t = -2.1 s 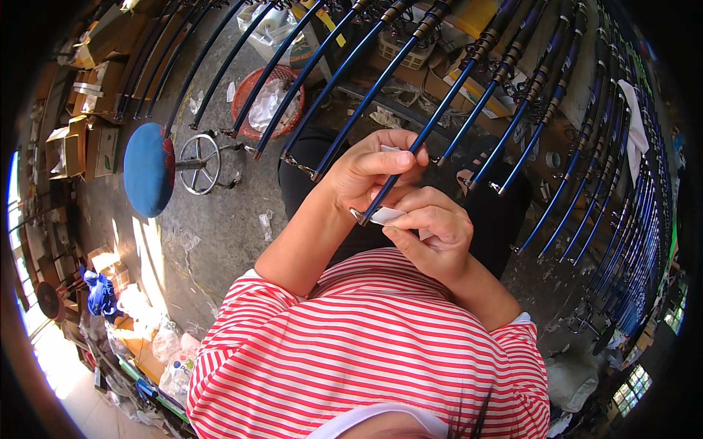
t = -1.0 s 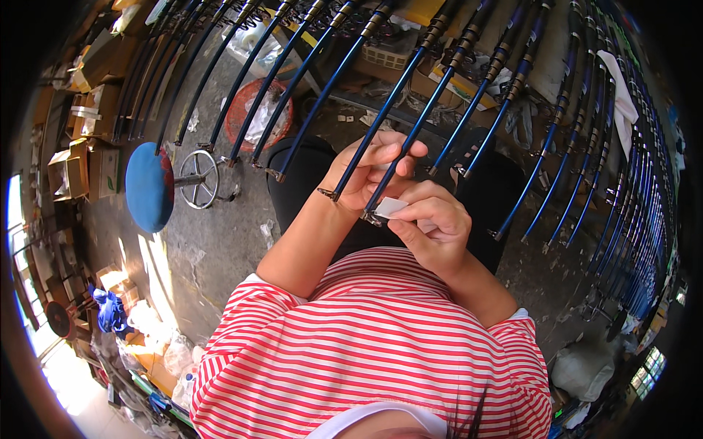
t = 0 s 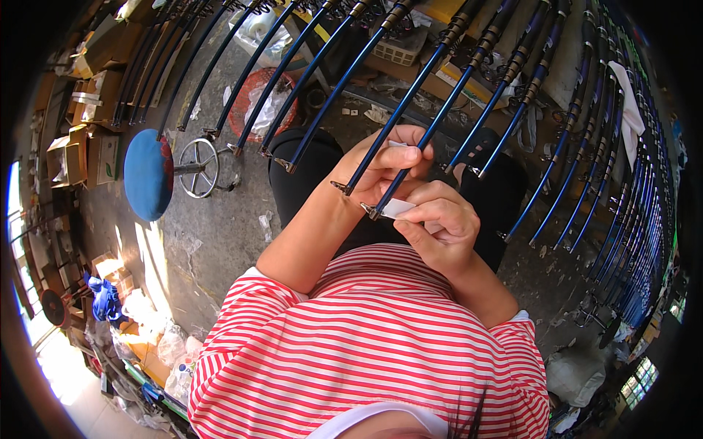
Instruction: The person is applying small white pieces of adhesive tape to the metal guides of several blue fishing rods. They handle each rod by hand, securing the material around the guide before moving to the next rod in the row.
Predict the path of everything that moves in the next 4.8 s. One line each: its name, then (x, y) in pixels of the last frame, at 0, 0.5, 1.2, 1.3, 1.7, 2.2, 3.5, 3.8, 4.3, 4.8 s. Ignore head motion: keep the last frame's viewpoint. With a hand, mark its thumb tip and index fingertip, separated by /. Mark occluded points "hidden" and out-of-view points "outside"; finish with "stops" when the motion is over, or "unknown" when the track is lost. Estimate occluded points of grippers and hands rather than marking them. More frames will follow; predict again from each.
small white tape piece: (397, 209) (397, 208) (441, 216) (447, 209) (431, 216) (422, 219) (436, 228) (484, 221) (458, 225) (453, 231)
bunch of white tape pieces: (397, 145) (402, 146) hidden hidden hidden hidden (425, 154) (433, 160) (446, 171) (451, 174)
left hand: (411, 150)/(425, 155) (414, 155)/(418, 165) (464, 104)/(482, 120) (464, 113)/(479, 126) (429, 154)/(456, 158) (426, 160)/(453, 162) (427, 116)/(441, 147) (493, 111)/(507, 129) (456, 174)/(480, 178) (459, 181)/(480, 181)
right hand: (393, 222)/(404, 217) (395, 221)/(406, 215) (436, 227)/(446, 227) (439, 223)/(450, 220) (426, 229)/(438, 224) (418, 230)/(430, 228) (431, 240)/(442, 239) (472, 231)/(485, 230) (451, 238)/(462, 235) (446, 240)/(458, 239)

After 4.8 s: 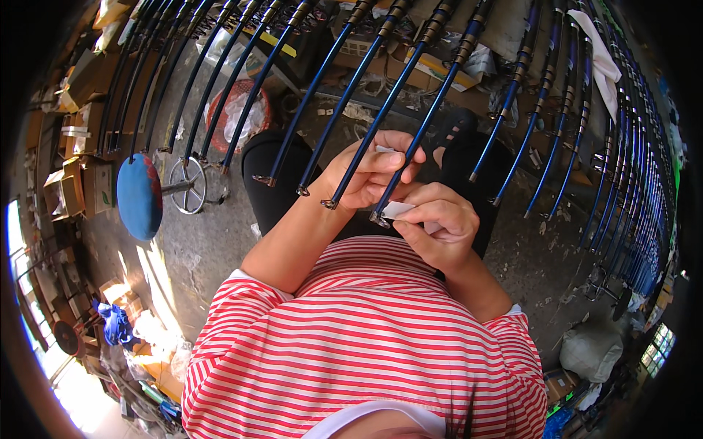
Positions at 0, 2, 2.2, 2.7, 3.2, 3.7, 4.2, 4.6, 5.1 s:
small white tape piece: (398, 210) (422, 198) (429, 195) (414, 213) (390, 224) (385, 228) stops
left hand: (392, 156)/(420, 153) (412, 201)/(413, 197) (412, 183)/(414, 175) (400, 131)/(430, 140) (394, 141)/(426, 143) (390, 145)/(421, 148) (391, 149)/(420, 149) stops
right hand: (393, 221)/(404, 217) (419, 204)/(429, 201) (424, 203)/(434, 199) (404, 220)/(414, 214) (388, 230)/(394, 228) (383, 232)/(391, 230) (383, 235)/(388, 231) stops

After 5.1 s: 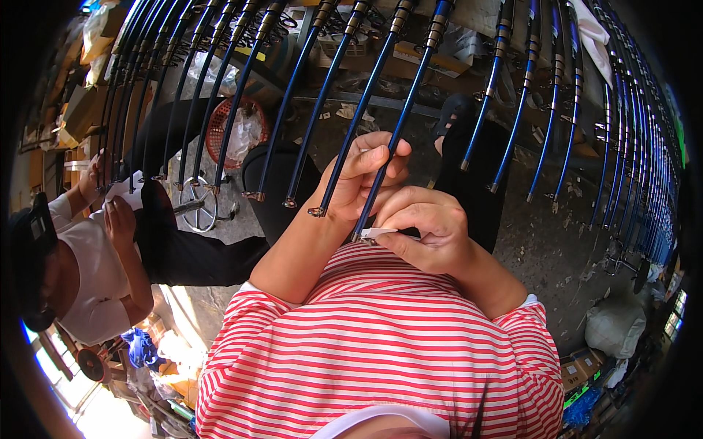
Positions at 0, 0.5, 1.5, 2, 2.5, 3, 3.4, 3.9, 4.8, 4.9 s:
small white tape piece: (377, 233) (377, 231) (461, 219) (457, 221) (437, 230) (435, 232) (436, 230) (464, 226) (476, 230) (475, 230)
bunch of white tape pieces: hidden hidden (436, 128) (433, 139) (429, 152) (424, 167) (428, 167) (437, 149) (460, 168) (461, 168)
left hand: (375, 151)/(404, 147) (378, 151)/(402, 150) (440, 89)/(466, 106) (435, 164)/(460, 163) (429, 172)/(457, 170) (436, 176)/(452, 174) (446, 182)/(448, 181) (439, 115)/(450, 143) (471, 177)/(493, 175) (470, 176)/(492, 177)
right hand: (377, 239)/(381, 233) (376, 236)/(380, 233) (453, 224)/(463, 220) (452, 226)/(461, 221) (437, 236)/(445, 229) (435, 238)/(442, 230) (436, 237)/(443, 230) (460, 228)/(469, 226) (476, 232)/(482, 229) (473, 234)/(481, 228)

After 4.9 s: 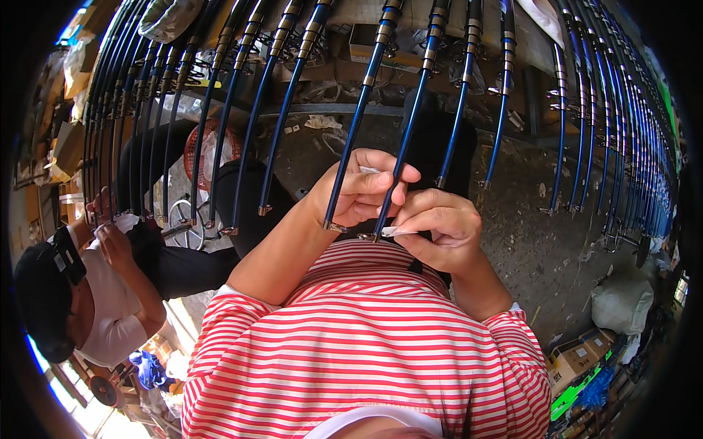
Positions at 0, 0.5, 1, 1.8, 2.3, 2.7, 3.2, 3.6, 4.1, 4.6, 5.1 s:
blue telescopic fishing rod: (425, 75) (423, 75) (425, 73) (386, 90) stops
small white tape piece: (395, 232) (393, 233) (391, 235) (358, 190) hidden hidden hidden hidden hidden hidden hidden
bunch of white tape pieces: (370, 170) (374, 173) (380, 173) hidden hidden hidden hidden hidden hidden (413, 213) (412, 212)
left hand: (379, 177)/(410, 173) (384, 184)/(402, 179) (397, 189)/(399, 183) (359, 199)/(358, 201) (197, 150)/(201, 147) (354, 179)/(345, 193) (343, 169)/(341, 182) (392, 168)/(397, 180) (401, 193)/(417, 193) (408, 188)/(424, 194) (406, 187)/(422, 196)

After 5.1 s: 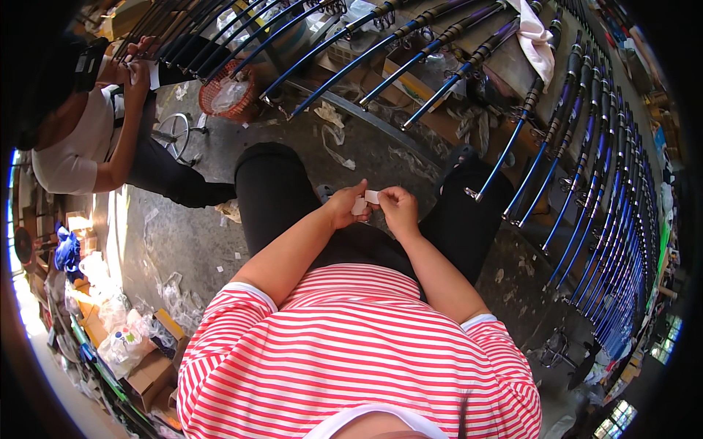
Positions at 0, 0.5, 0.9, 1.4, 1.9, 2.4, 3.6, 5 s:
small white tape piece: (371, 196) (374, 189) (377, 187) (378, 192) (373, 189) (376, 189) (382, 192) (339, 181)
bunch of white tape pieces: (358, 206) hidden hidden hidden hidden hidden hidden (354, 135)
left hand: (364, 180)/(374, 196) (366, 186)/(370, 190) (367, 188)/(370, 189) (372, 190)/(373, 191) (367, 189)/(367, 189) (373, 190)/(372, 183) (371, 172)/(370, 172) (364, 115)/(394, 118)
right hand: (380, 193)/(379, 196) (380, 190)/(382, 182) (383, 189)/(384, 181) (382, 190)/(381, 182) (371, 200)/(376, 191) (378, 192)/(380, 193) (380, 194)/(382, 194) (340, 193)/(350, 186)

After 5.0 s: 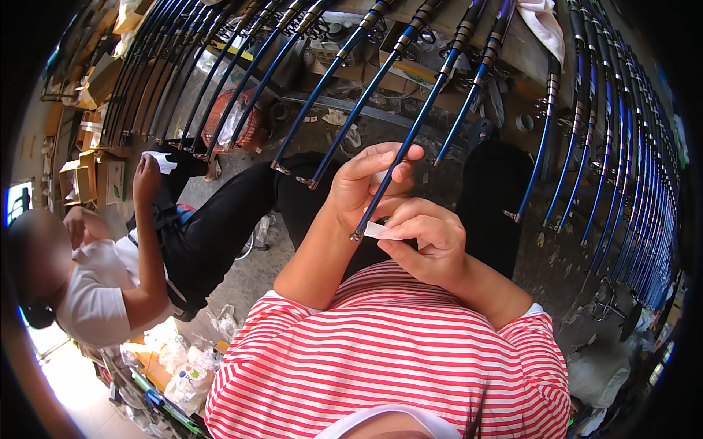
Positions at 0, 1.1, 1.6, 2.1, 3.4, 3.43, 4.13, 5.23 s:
small white tape piece: (377, 230) (374, 239) (375, 237) hidden (379, 240) (379, 240) (435, 221) (424, 232)
bunch of white tape pieces: (380, 177) hidden hidden hidden hidden hidden (398, 210) (374, 179)
left hand: (384, 152)/(417, 149) (384, 162)/(412, 157) (385, 160)/(414, 158) (391, 165)/(411, 162) (402, 175)/(411, 168) (402, 173)/(411, 169) (419, 215)/(421, 206) (370, 146)/(404, 145)

